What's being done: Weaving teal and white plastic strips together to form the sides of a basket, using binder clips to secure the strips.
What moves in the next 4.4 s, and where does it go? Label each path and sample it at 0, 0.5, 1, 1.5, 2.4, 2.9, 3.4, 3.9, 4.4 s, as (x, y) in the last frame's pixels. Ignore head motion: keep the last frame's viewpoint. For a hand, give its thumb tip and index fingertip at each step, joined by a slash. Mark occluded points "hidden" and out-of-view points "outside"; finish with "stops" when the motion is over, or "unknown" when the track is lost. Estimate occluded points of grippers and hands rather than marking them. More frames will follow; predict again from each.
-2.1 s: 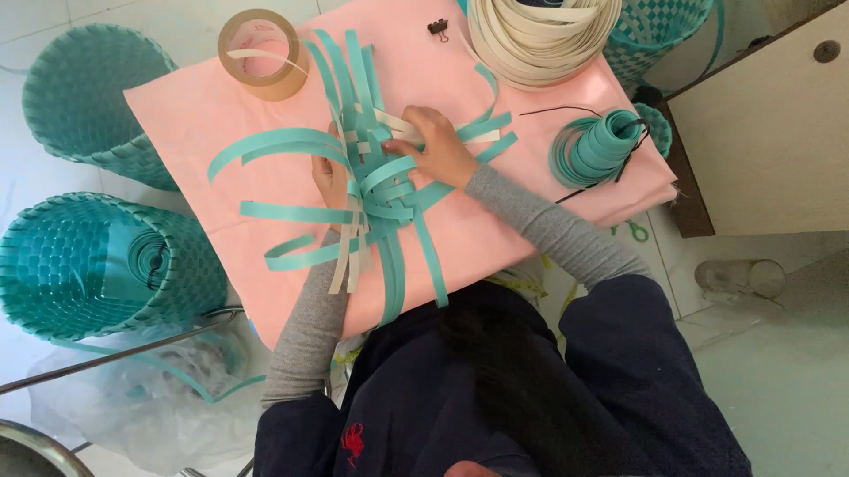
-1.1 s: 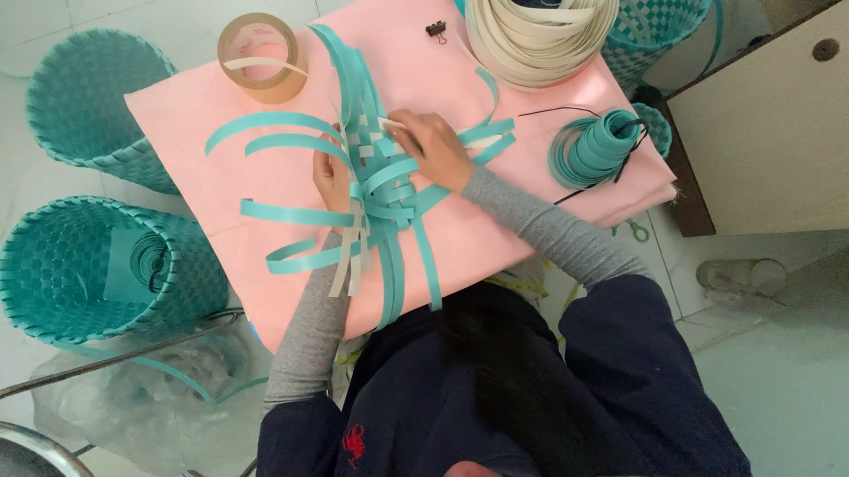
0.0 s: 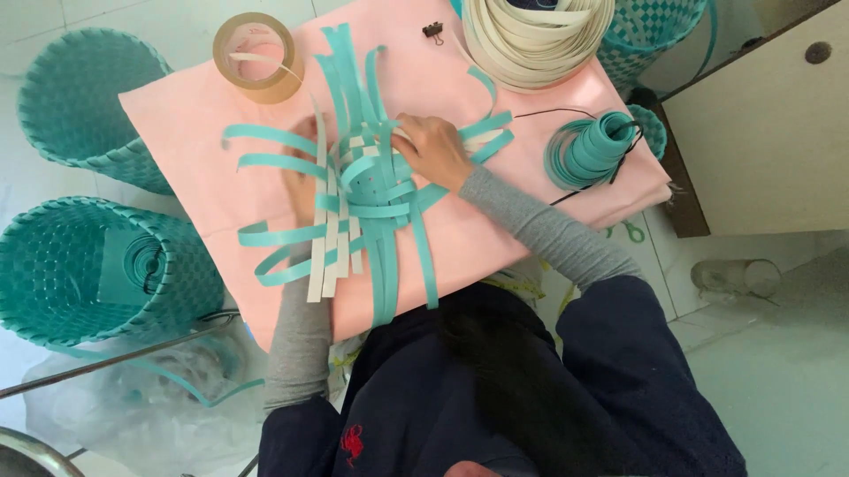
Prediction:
left hand: (309, 131)/(308, 116) (331, 123)/(317, 99) (348, 121)/(342, 101) (348, 119)/(340, 104) (341, 121)/(327, 100) (333, 129)/(339, 116) (328, 123)/(343, 132) (334, 124)/(335, 111) (322, 135)/(335, 137)

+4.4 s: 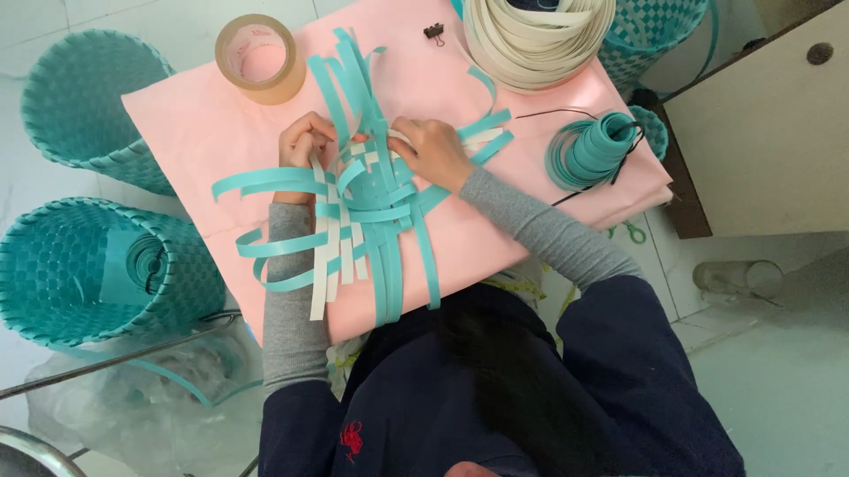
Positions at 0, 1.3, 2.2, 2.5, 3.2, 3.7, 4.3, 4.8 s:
left hand: (322, 136)/(335, 137) (345, 128)/(352, 132) (346, 126)/(338, 144) (353, 128)/(349, 150) (345, 126)/(350, 149) (345, 117)/(352, 107) (345, 109)/(343, 122) (329, 111)/(329, 119)
right hand: (387, 142)/(394, 132) (388, 139)/(372, 125) (384, 144)/(391, 140) (389, 141)/(367, 110) (388, 140)/(371, 119) (390, 140)/(366, 109) (391, 140)/(369, 113) (389, 141)/(361, 120)

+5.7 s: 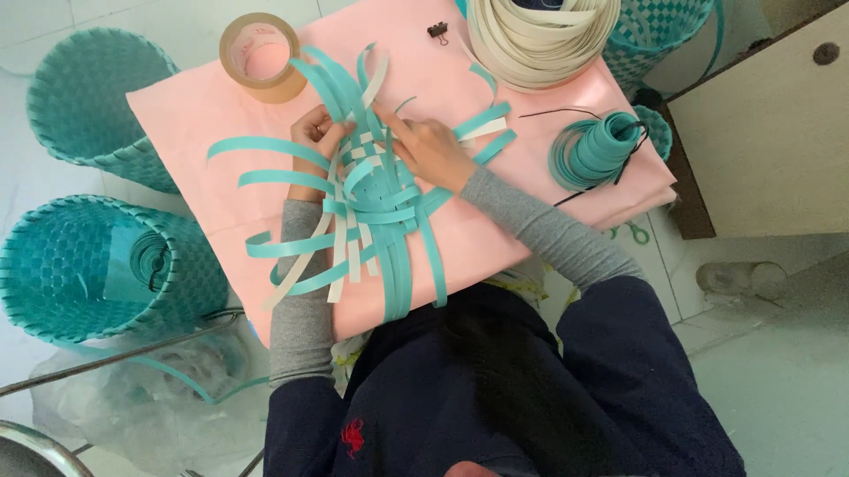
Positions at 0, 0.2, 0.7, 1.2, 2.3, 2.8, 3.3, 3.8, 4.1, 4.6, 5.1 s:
left hand: (347, 117)/(343, 112) (353, 123)/(347, 112) (349, 110)/(335, 132) (344, 102)/(338, 130) (373, 129)/(353, 132) (362, 127)/(345, 135) (366, 130)/(348, 124) (361, 128)/(344, 134) (369, 130)/(330, 148) (367, 123)/(349, 138) (360, 122)/(347, 138)
right hand: (393, 143)/(377, 106) (392, 143)/(380, 102) (390, 144)/(383, 105) (389, 144)/(380, 101) (397, 144)/(379, 113) (395, 143)/(376, 116) (390, 142)/(377, 111) (391, 142)/(373, 105) (391, 142)/(382, 81) (389, 145)/(386, 121) (388, 140)/(383, 101)

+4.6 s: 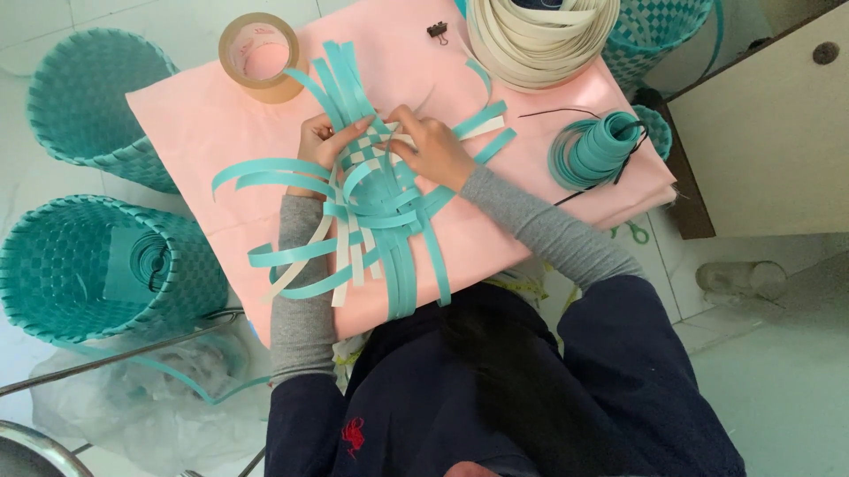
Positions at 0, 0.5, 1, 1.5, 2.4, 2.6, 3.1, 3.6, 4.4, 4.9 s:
left hand: (367, 123)/(349, 138) (361, 122)/(347, 138) (365, 125)/(332, 142) (335, 116)/(337, 115) (300, 279)/(273, 264) (305, 269)/(265, 277) (340, 274)/(273, 266) (341, 272)/(305, 264) (349, 283)/(340, 254) (305, 217)/(291, 205)
right hand: (389, 145)/(386, 121) (388, 140)/(383, 101) (408, 125)/(388, 98) (391, 140)/(380, 110) (389, 136)/(380, 116) (388, 138)/(377, 108) stops

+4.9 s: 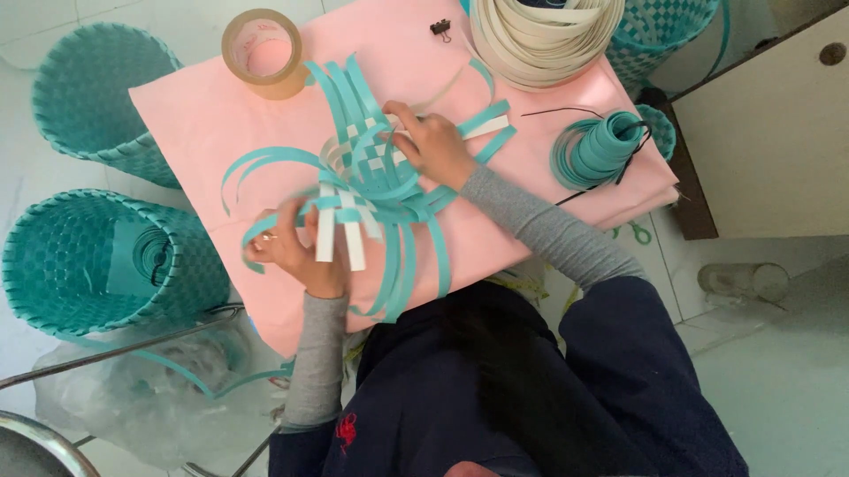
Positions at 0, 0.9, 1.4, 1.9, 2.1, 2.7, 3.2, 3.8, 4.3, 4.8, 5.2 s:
partly woven teal and white basket: (375, 176) (378, 183) (377, 181) (377, 179) (379, 181) (379, 187) (380, 188) (381, 194) stops
left hand: (309, 214)/(295, 203) (327, 264)/(342, 247) (348, 223)/(330, 189) (340, 220)/(297, 181) (352, 224)/(275, 173) (377, 216)/(308, 150) (364, 222)/(318, 161) (380, 259)/(344, 154) (367, 248)/(338, 154) (368, 244)/(342, 158) (378, 246)/(345, 157)
right hand: (395, 136)/(385, 105) (395, 135)/(387, 104) (394, 134)/(385, 104) (396, 134)/(385, 106) (396, 135)/(386, 105) (392, 135)/(385, 103) (393, 135)/(386, 105) (398, 133)/(389, 110) (406, 130)/(404, 121) (422, 116)/(417, 112) (406, 129)/(403, 125)

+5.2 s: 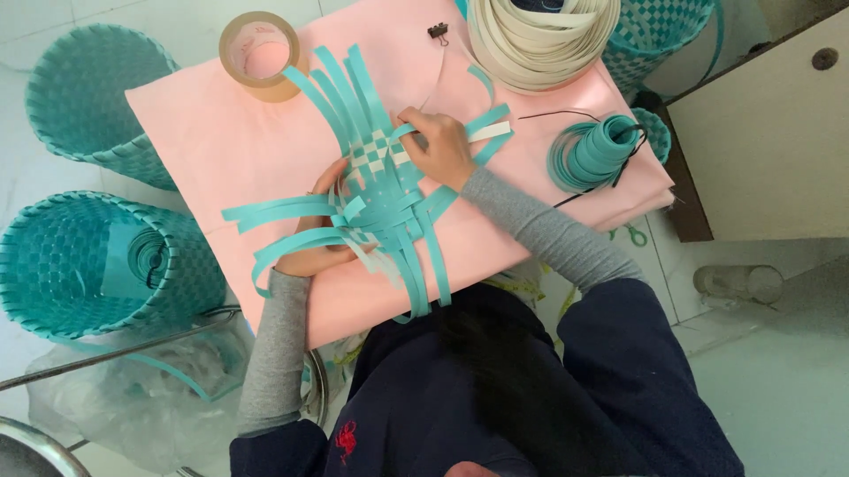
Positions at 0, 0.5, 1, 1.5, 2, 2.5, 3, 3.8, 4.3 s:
left hand: (375, 247)/(342, 157) (343, 236)/(328, 163) (380, 175)/(388, 151) (371, 138)/(379, 130) (307, 184)/(298, 158) (401, 354)/(329, 268) (231, 334)/(219, 311) (308, 231)/(307, 237) (314, 249)/(320, 248)

